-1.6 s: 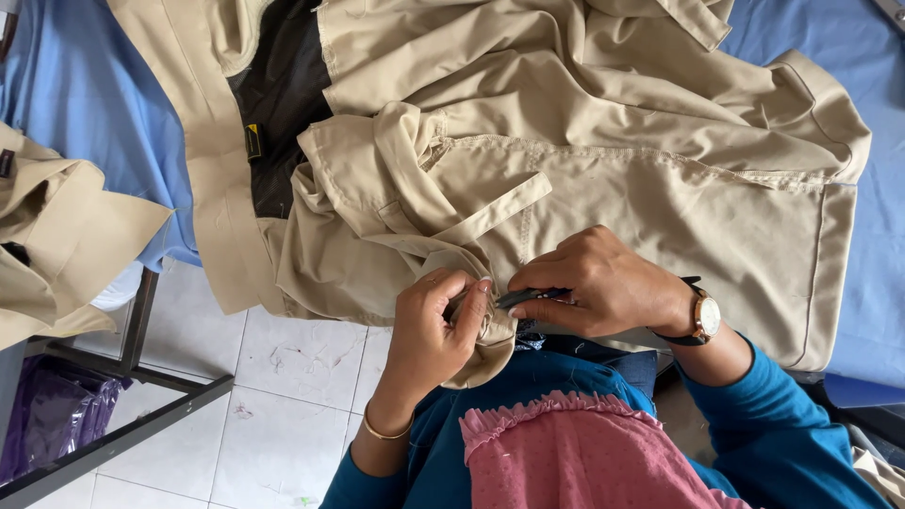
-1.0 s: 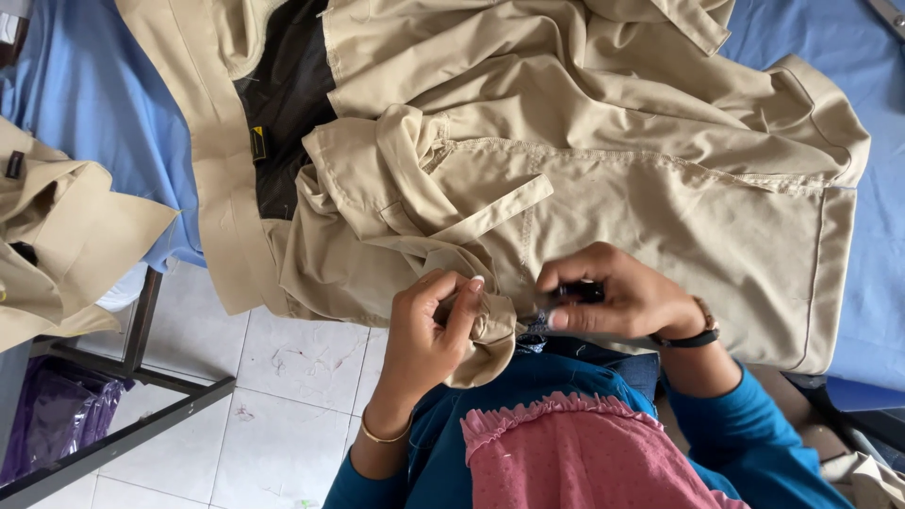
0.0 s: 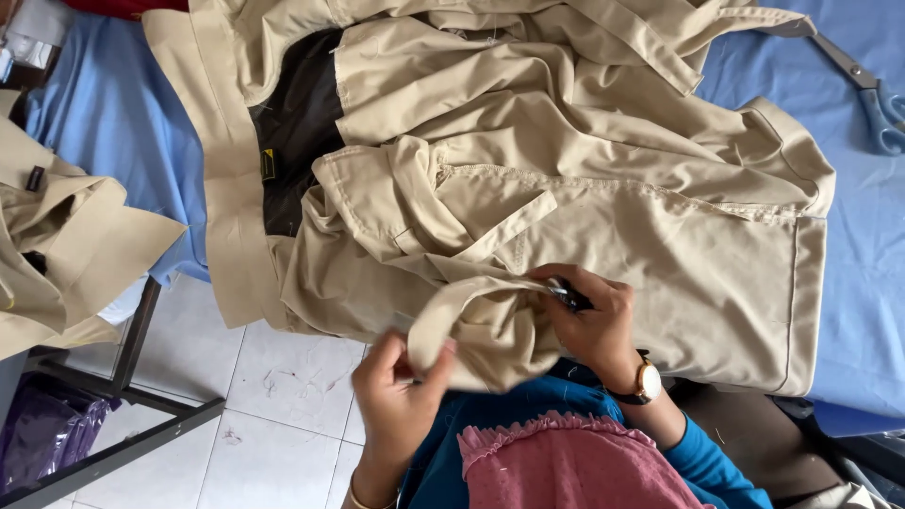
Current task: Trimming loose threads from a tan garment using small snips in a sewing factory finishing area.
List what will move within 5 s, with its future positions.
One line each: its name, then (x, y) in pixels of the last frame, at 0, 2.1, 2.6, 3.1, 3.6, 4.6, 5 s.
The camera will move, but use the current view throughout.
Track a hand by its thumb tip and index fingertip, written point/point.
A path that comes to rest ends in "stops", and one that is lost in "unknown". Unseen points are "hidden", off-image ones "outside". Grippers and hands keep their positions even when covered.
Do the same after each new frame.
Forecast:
tan shirt with dark lining: (530, 181) (527, 174) (528, 177) (527, 179) (524, 183) (513, 183) (507, 180)
small black thread snips: (567, 294) (642, 401) (631, 290) (507, 400) (810, 310) (465, 386) (533, 353)
left hand: (452, 345)/(417, 371) (433, 297)/(438, 247) (286, 235)/(295, 222) (280, 243)/(275, 229) (271, 254)/(254, 240) (286, 233)/(244, 224) (443, 367)/(407, 317)
right hand: (540, 287)/(536, 274) (657, 417)/(611, 451) (591, 296)/(572, 267) (494, 428)/(467, 407) (784, 284)/(755, 300) (440, 400)/(450, 395) (498, 376)/(476, 364)

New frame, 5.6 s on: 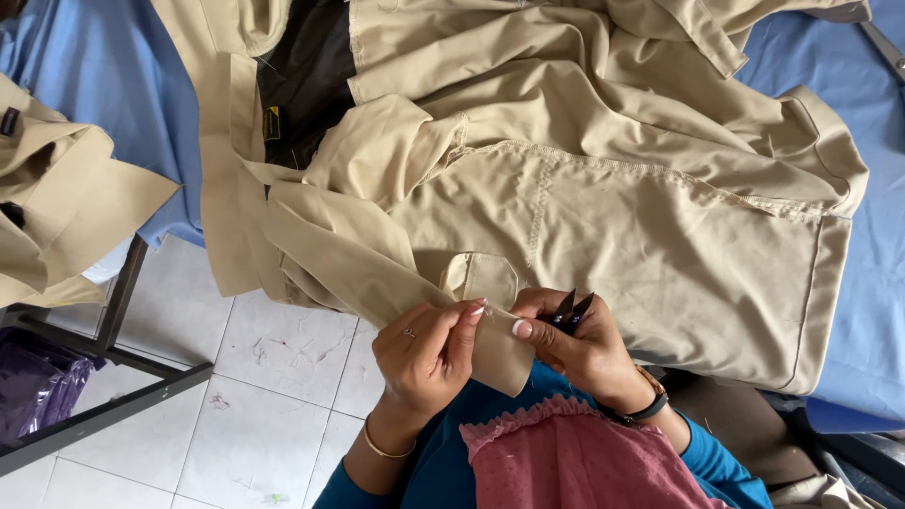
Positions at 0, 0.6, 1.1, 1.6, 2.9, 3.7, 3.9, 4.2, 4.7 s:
small black thread snips: (566, 315) (576, 299) (575, 302) (561, 314) (519, 327) (552, 332) (557, 317) (562, 304) (553, 332)
left hand: (477, 309)/(476, 306) (412, 317)/(437, 326) (403, 333)/(358, 279) (485, 320)/(477, 321) (490, 340)/(488, 333) (469, 307)/(473, 298) (382, 294)/(404, 300) (301, 315)/(321, 314) (332, 287)/(362, 294)
right hand: (517, 325)/(507, 334) (530, 306)/(528, 315) (530, 309)/(521, 317) (570, 327)/(545, 302) (531, 331)/(524, 323) (507, 338)/(511, 335) (512, 322)/(520, 334) (523, 312)/(529, 327) (513, 339)/(511, 341)

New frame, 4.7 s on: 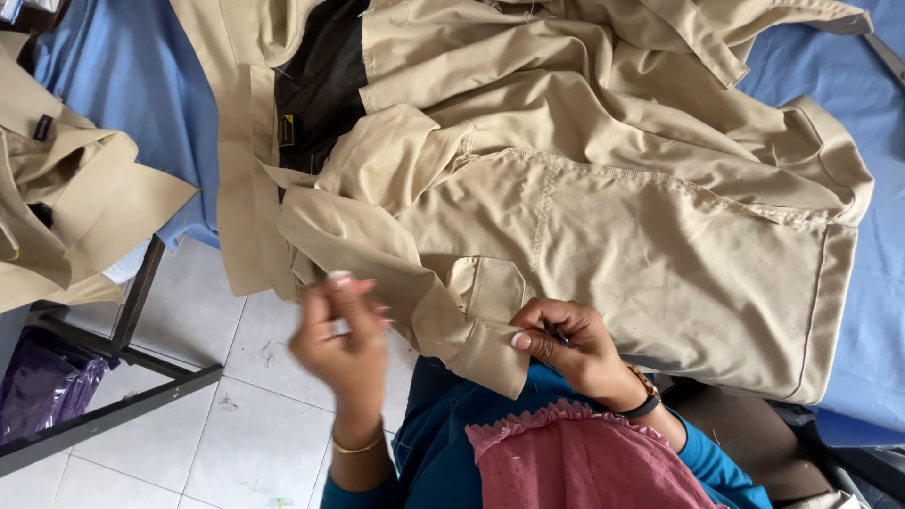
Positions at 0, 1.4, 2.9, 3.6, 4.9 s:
small black thread snips: (554, 334) (556, 287) (514, 325) (502, 321) (546, 322)
left hand: (340, 286)/(368, 293) (467, 328)/(470, 325) (477, 328)/(481, 331) (475, 327)/(476, 325) (496, 334)/(491, 323)
right hand: (515, 340)/(513, 343) (528, 302)/(528, 315) (507, 342)/(518, 312) (506, 333)/(513, 310) (543, 338)/(526, 326)

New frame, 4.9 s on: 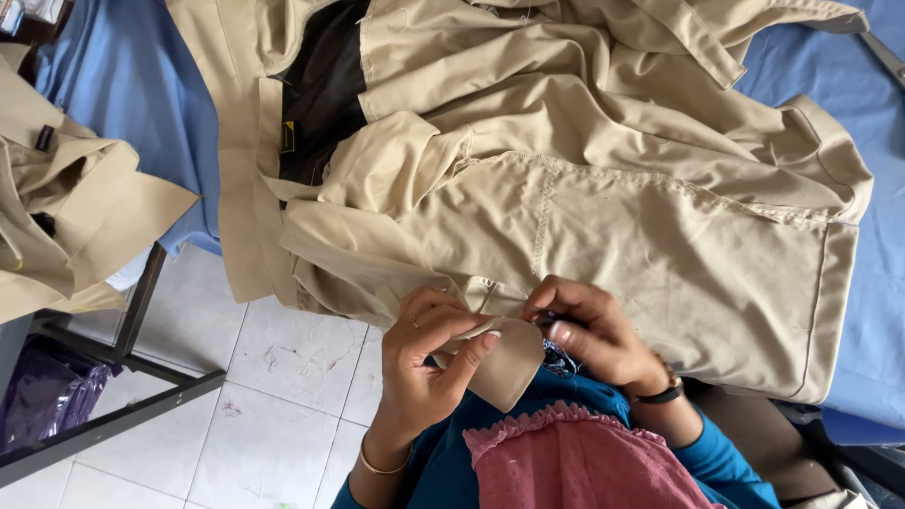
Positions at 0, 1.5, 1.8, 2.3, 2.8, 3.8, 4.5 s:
tan shirt with dark lining: (549, 167) (545, 167) (548, 167) (549, 165) (550, 171) (539, 165) (523, 150)
small black thread snips: (547, 322) (522, 328) (518, 328) (522, 331) (563, 313) (632, 281) (402, 227)
left hand: (498, 335)/(493, 324) (500, 346)/(492, 336) (500, 348)/(490, 336) (494, 349)/(491, 348) (178, 357)/(180, 344) (304, 266)/(278, 266) (280, 283)/(291, 285)
right hand: (545, 338)/(528, 327) (523, 338)/(522, 314) (526, 339)/(519, 318) (531, 341)/(523, 331) (729, 272)/(717, 296) (600, 266)/(591, 244) (397, 232)/(372, 228)

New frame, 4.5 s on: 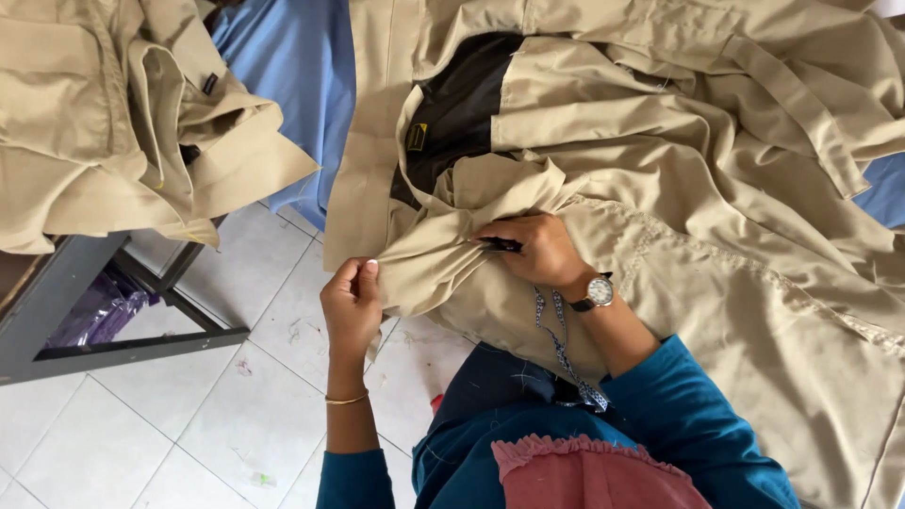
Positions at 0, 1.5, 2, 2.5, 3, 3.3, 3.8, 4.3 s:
left hand: (370, 264)/(378, 268) (445, 279)/(429, 281) (449, 278)/(442, 277) (349, 306)/(347, 309) (357, 189)/(351, 190) (280, 270)/(283, 267) (361, 198)/(332, 193) (300, 246)/(293, 246)

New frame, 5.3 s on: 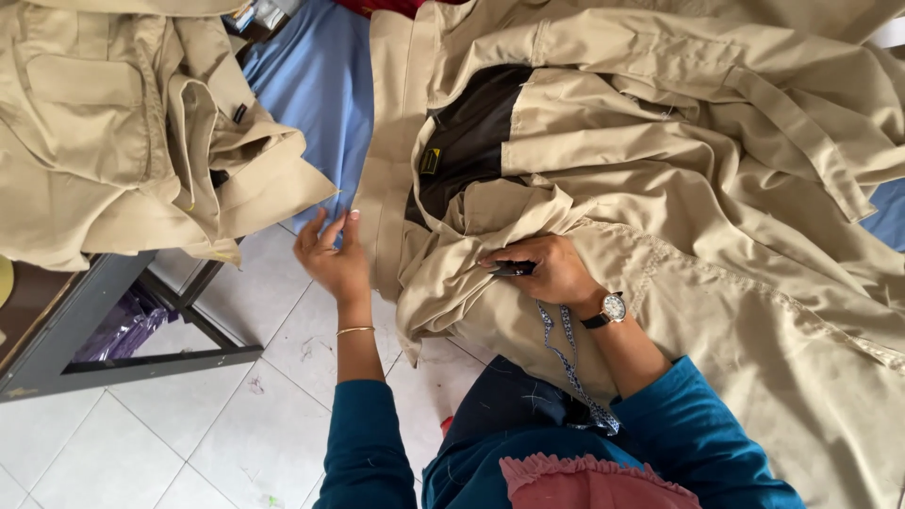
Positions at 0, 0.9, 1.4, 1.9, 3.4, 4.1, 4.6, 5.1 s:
tan shirt with dark lining: (643, 226) (644, 227) (645, 229) (646, 229) (643, 222) (641, 221) (640, 221) (664, 229)
small black thread snips: (513, 269) (513, 269) (512, 269) (511, 271) (498, 270) (543, 278) (546, 282) (570, 265)
left hand: (355, 215)/(344, 210) (342, 221)/(341, 235) (303, 281)/(307, 287) (335, 224)/(336, 236) (463, 237)/(459, 238) (450, 285)/(454, 289) (357, 253)/(344, 264) (497, 309)/(501, 300)
right hand: (495, 274)/(483, 259) (495, 275)/(482, 259) (494, 275)/(484, 260) (494, 276)/(483, 261) (486, 264)/(476, 242) (527, 281)/(530, 270) (525, 280)/(528, 266) (548, 256)/(540, 266)

